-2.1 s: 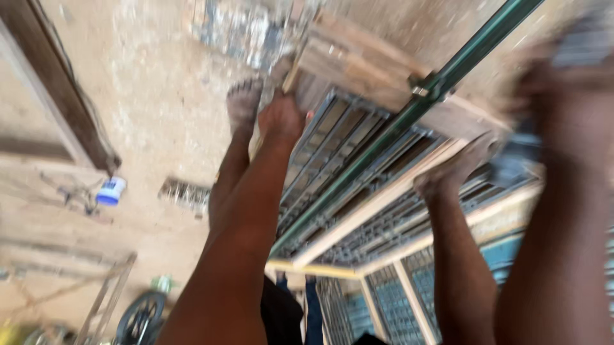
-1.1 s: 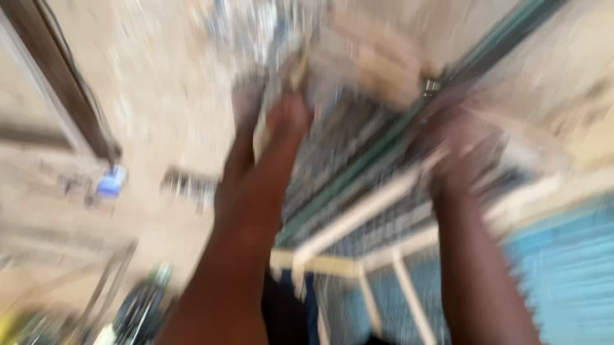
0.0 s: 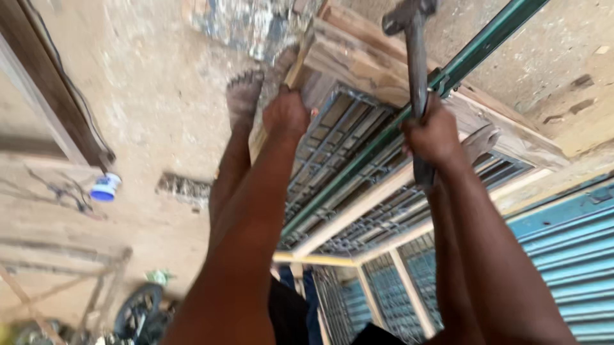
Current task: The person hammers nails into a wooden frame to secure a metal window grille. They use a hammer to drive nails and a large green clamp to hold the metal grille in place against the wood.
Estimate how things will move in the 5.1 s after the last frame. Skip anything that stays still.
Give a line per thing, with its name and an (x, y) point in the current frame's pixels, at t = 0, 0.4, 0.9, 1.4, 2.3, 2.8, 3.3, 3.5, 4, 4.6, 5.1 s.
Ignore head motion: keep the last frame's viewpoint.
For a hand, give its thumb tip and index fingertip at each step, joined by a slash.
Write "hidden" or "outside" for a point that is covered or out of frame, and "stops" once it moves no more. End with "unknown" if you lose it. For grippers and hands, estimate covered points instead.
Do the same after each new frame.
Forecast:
metal hammer: (417, 81) (398, 150) (440, 120) (440, 120) (296, 326) (258, 303) (260, 230) stops
long green bar clamp: (398, 125) (398, 125) (398, 125) (398, 125) (398, 125) (398, 125) (398, 125) (398, 125) (398, 125) (263, 221) (274, 211)
thin metal rod: hidden hidden hidden hidden hidden hidden hidden hidden hidden (245, 197) (254, 226)
left hand: (313, 117)/(297, 104) (303, 121)/(291, 116) (287, 139)/(274, 131) (285, 134)/(280, 128) (259, 199)/(255, 185) (223, 216)/(217, 208) (221, 212)/(215, 208) (225, 214)/(220, 206) (259, 241)/(255, 232) (275, 212)/(272, 209) (277, 212)/(280, 209)
right hand: (402, 126)/(410, 113) (383, 168)/(387, 162) (432, 125)/(430, 133) (412, 120)/(409, 126) (232, 286)/(230, 283) (216, 270)/(213, 271) (205, 230)/(202, 227) (207, 253)/(208, 249) (216, 276)/(217, 272) (240, 198)/(239, 199) (264, 228)/(259, 227)

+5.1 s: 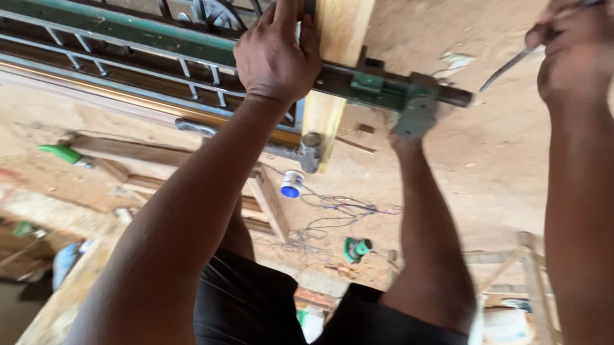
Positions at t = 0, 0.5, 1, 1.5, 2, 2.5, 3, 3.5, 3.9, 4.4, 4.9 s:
long green bar clamp: (240, 53) (233, 46) (237, 36) (257, 39) (253, 33) (253, 31) (241, 38) (230, 36) (209, 54) (216, 45) (222, 46)
thin metal rod: (528, 50) (543, 39) (565, 18) (534, 46) (491, 158) (472, 123) (449, 141) (468, 132) (485, 124) (512, 111) (437, 144)
left hand: (304, 18)/(298, 4) (306, 23)/(298, 13) (312, 24)/(304, 7) (314, 27)/(306, 3) (318, 7)/outside (318, 19)/(308, 9) (323, 24)/(314, 15) (309, 11)/(301, 1) (300, 32)/(293, 24) stops
right hand: (586, 12)/(558, 32) outside/(597, 19) outside/(569, 17) outside (592, 184)/(516, 195) (450, 129)/(502, 93) (430, 160)/(460, 145) (441, 71)/(439, 74) (487, 24)/(478, 27) (607, 114)/(567, 132) (407, 175)/(426, 160)

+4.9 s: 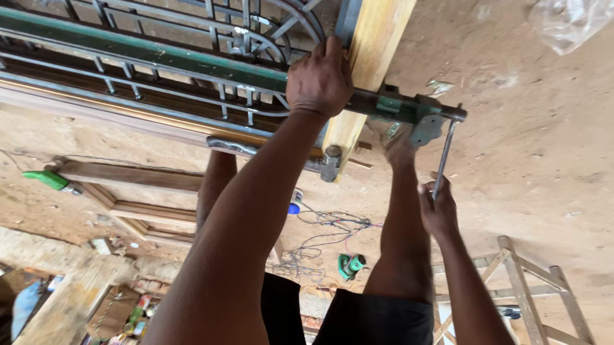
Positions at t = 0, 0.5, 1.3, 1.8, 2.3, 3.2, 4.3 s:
long green bar clamp: (245, 73) (237, 73) (246, 73) (287, 82) (296, 81) (308, 90) (243, 35)
thin metal rod: (445, 155) (486, 54) (467, 138) (475, 139) (483, 140) (500, 112) (515, 127)
left hand: (339, 55)/(332, 52) (332, 56)/(325, 47) (333, 53)/(326, 44) (331, 48)/(326, 45) (332, 50)/(326, 47) (286, 53)/(273, 51) (137, 2)/outside
right hand: (420, 183)/(435, 170) (464, 48)/(472, 58) (461, 105)/(458, 115) (458, 116)/(462, 112) (471, 129)/(472, 107) (427, 120)/(429, 104) (424, 140)/(432, 111)

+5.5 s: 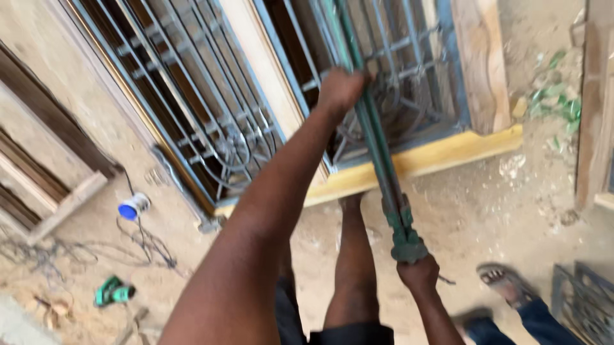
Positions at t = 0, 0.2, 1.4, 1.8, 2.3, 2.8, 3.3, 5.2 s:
long green bar clamp: (371, 129) (378, 129) (382, 141) (389, 154) (401, 155) (399, 160) (386, 127) (403, 156)
thin metal rod: (443, 279) (443, 264) hidden (410, 251) (412, 246) (407, 244) (410, 250) (458, 258)
left hand: (376, 69)/(360, 86) (367, 84)/(352, 106) (387, 179)/(376, 177) (391, 104)/(367, 109) (396, 111)/(379, 104) (433, 131)/(427, 130) (431, 127)/(424, 122) (427, 134)/(420, 128)
right hand: (400, 246)/(410, 235) (401, 238)/(412, 227) (408, 217)/(415, 207) (414, 231)/(419, 226) (431, 228)/(424, 225) (433, 229)/(427, 231) (437, 227)/(425, 230) (488, 278)/(466, 270)

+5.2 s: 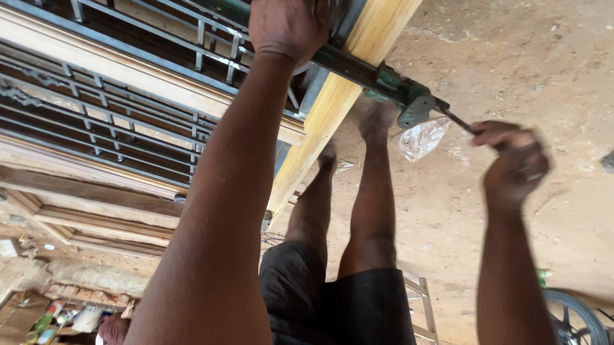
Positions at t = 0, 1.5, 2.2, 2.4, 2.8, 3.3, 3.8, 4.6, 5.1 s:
long green bar clamp: (321, 55) (304, 31) (285, 41) (287, 41) (285, 40) (242, 27) outside (298, 20) (305, 26)
thin metal rod: (475, 132) (443, 142) (473, 56) (438, 98) (397, 144) (419, 138) (464, 90) (445, 80) (452, 87)
left hand: (322, 1)/(312, 2) outside (309, 4)/(300, 2) (306, 8)/(297, 11) outside/(293, 3) outside (310, 3)/(300, 5) outside outside
right hand: (536, 137)/(506, 139) (503, 135)/(498, 140) (501, 56)/(491, 56) unknown

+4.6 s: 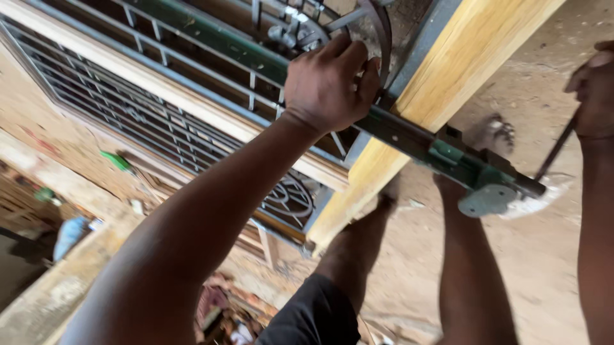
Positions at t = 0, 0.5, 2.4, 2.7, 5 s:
metal hammer: (283, 237) (283, 237) (283, 237) (264, 207) outside
long green bar clamp: (331, 98) (337, 105) outside outside hidden
thin metal rod: (561, 142) (567, 157) outside outside hidden
left hand: (365, 59)/(354, 63) (379, 59)/(362, 67) (278, 132)/(283, 124) (292, 200)/(281, 206) unknown
right hand: (596, 62)/(581, 61) (589, 110)/(553, 131) outside (530, 263)/(528, 251) outside

